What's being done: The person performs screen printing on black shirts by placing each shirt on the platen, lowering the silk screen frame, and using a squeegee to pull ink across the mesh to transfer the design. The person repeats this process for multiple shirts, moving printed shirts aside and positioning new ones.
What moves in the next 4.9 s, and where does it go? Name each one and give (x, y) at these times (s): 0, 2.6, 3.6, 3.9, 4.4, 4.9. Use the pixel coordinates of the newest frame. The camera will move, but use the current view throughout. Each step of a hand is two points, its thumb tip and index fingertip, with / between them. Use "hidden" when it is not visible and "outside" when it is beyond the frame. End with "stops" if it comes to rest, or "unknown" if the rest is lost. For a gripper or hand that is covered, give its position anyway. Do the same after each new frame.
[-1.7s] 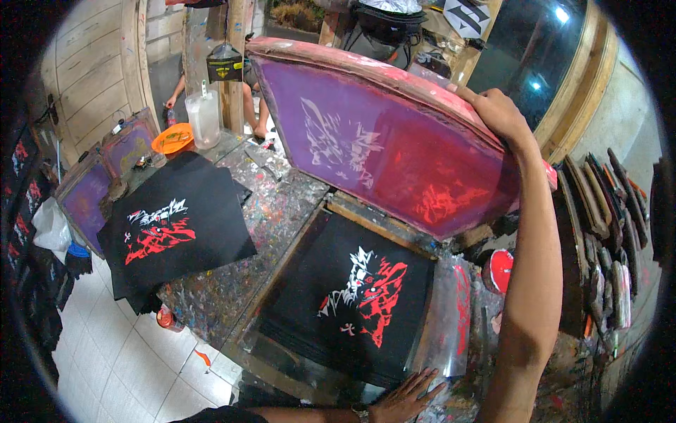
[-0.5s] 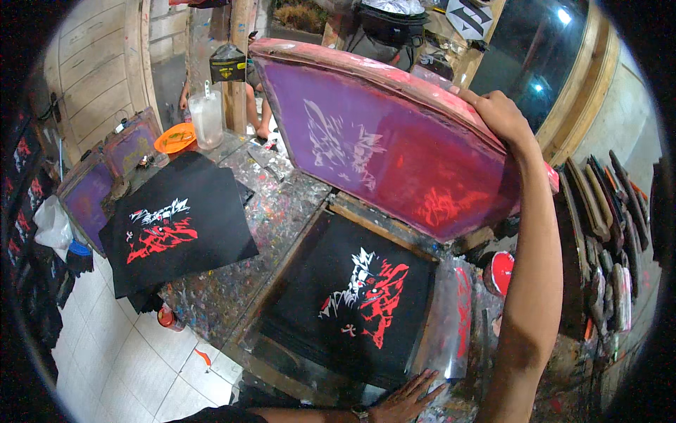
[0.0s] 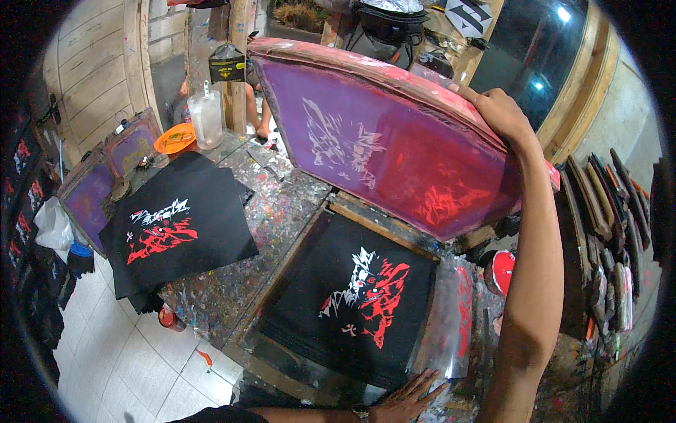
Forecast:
silk screen frame: (391, 146) (387, 137) (411, 150) (408, 149) (412, 151) (413, 154)
wooden squeegee: (437, 78) hidden (470, 107) (467, 105) (470, 105) (473, 105)
clear film with red design: (450, 316) (450, 316) (450, 316) (450, 316) (450, 316) (392, 311)
black printed shirt: (352, 297) (155, 217) (168, 222) stops
left hand: (422, 413)/(437, 389) (119, 214)/(105, 192) (304, 319)/(315, 288) (299, 320)/(312, 291) (298, 319)/(314, 291) (335, 327)/(338, 307)
right hand: (456, 86)/(477, 113) (489, 97)/(501, 110) (450, 92)/(469, 104) (446, 90)/(467, 101) (456, 82)/(471, 93) (455, 85)/(477, 87)

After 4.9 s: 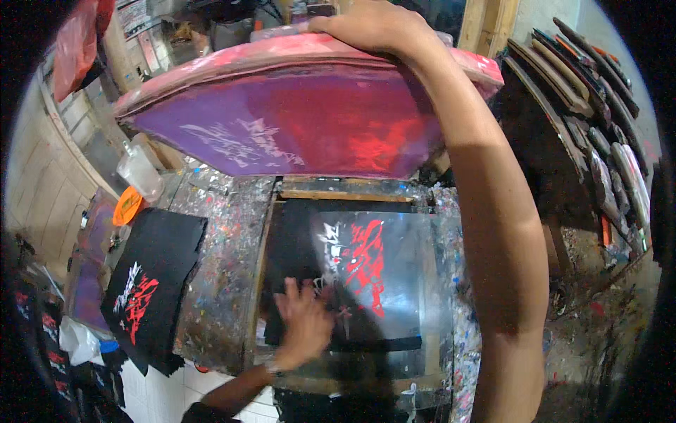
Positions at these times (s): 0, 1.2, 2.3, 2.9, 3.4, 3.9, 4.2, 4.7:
silk screen frame: (306, 114) (297, 270) (288, 259) (266, 137) (258, 126) (295, 131) (302, 122) (306, 117)
wooden squeegee: (349, 30) (349, 231) (346, 275) (331, 55) (328, 53) (349, 61) (348, 46) (348, 39)
clear film with red design: (375, 275) (454, 254) (454, 254) (454, 254) (454, 254) (393, 270) (367, 273) (367, 273)
black printed shirt: (340, 273) (340, 273) (340, 273) (315, 278) (152, 280) (149, 288) stops
left hand: (329, 312)/(324, 292) (286, 360)/(272, 343) (263, 321)/(238, 304) (253, 337)/(248, 328) (110, 324)/(98, 311) (359, 331)/(356, 312) (308, 325)/(303, 295) (307, 332)/(304, 299)
right hand: (311, 20)/(348, 9) (345, 237)/(343, 222) (316, 289)/(363, 276) (313, 56)/(375, 66) (332, 50)/(379, 46) (313, 55)/(377, 70) (302, 43)/(357, 47) (305, 41)/(346, 35)

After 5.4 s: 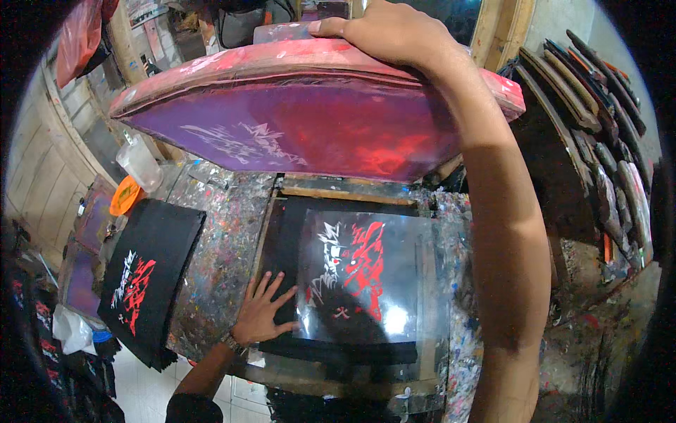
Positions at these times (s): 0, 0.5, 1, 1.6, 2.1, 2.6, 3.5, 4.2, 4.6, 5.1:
silk screen frame: (315, 114) (314, 118) (297, 166) (303, 268) (304, 270) (302, 268) (305, 267) (309, 131) (303, 104) (319, 109)
wooden squeegee: (354, 32) (352, 33) (358, 120) (342, 303) (357, 202) (366, 296) (344, 332) (367, 66) (362, 34) (367, 41)
black printed shirt: (340, 275) (341, 277) (346, 296) hidden hidden hidden hidden (345, 280) (275, 300) (127, 268)
left hand: (298, 327)/(294, 289) (297, 325)/(293, 287) (301, 253)/(277, 212) (284, 355)/(272, 340) (286, 366)/(277, 347) (286, 364)/(276, 344) (276, 357)/(265, 339) (340, 352)/(347, 331) (238, 325)/(236, 312) (101, 304)/(84, 292)
right hand: (312, 32)/(353, 22) (320, 25)/(369, 40) (309, 118)/(371, 117) (346, 306)/(345, 297) (351, 212)/(360, 195) (359, 298)/(381, 292) (327, 341)/(347, 328) (322, 56)/(392, 75) (371, 25)/(419, 42) (379, 32)/(424, 50)

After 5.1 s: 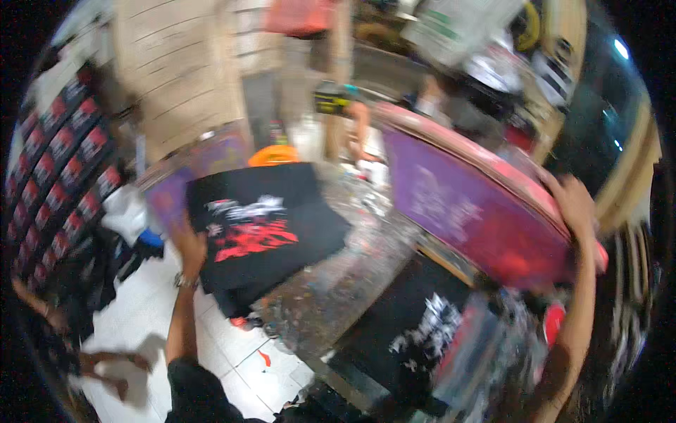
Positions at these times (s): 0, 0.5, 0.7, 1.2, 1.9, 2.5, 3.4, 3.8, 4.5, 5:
silk screen frame: (486, 201) (494, 209) (498, 207) (494, 202) (496, 210) (407, 305) (404, 308) (437, 301) (487, 214) (473, 198)
wooden squeegee: (533, 171) (539, 185) (542, 181) (541, 171) (544, 185) (416, 356) (401, 369) (446, 351) (540, 191) (536, 173)
clear film with red design: (467, 349) (467, 349) (467, 349) (467, 349) (471, 342) (521, 350) stops
black printed shirt: (264, 227) (305, 245) (305, 245) (305, 245) hidden hidden hidden hidden hidden hidden
black printed shirt: (412, 328) (429, 326) (430, 323) (426, 322) (429, 322) (429, 322) (429, 322) (429, 322) (423, 323) (312, 270)
left hand: (195, 233)/(184, 214) (378, 342)/(390, 316) (377, 339)/(392, 314) (373, 336)/(393, 314) (409, 342)/(419, 323) (343, 356)/(346, 341) (342, 365)/(344, 350) (376, 340)/(371, 324) (365, 356)/(376, 353) (241, 252)/(237, 226)
right hand: (545, 174)/(560, 191) (523, 166)/(542, 188) (523, 163)/(543, 184) (524, 157)/(542, 159) (525, 168)/(544, 175) (401, 362)/(416, 351) (397, 363)/(414, 360) (429, 346)/(459, 352) (524, 182)/(543, 198) (531, 171)/(550, 190)

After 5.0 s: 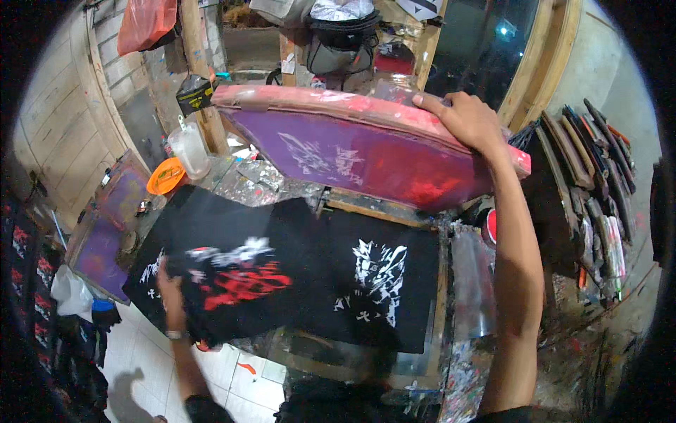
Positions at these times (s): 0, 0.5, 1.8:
silk screen frame: (364, 146) (367, 155) (389, 143)
wooden squeegee: (428, 100) (426, 115) (436, 102)
clear film with red design: (473, 283) (459, 280) (392, 287)
black printed shirt: (241, 270) (198, 276) (198, 276)
left hand: (175, 279)/(162, 256) (443, 340)/(457, 321) (328, 313)/(335, 285)
right hand: (420, 99)/(450, 113) (412, 110)/(445, 126) (410, 90)/(436, 100)

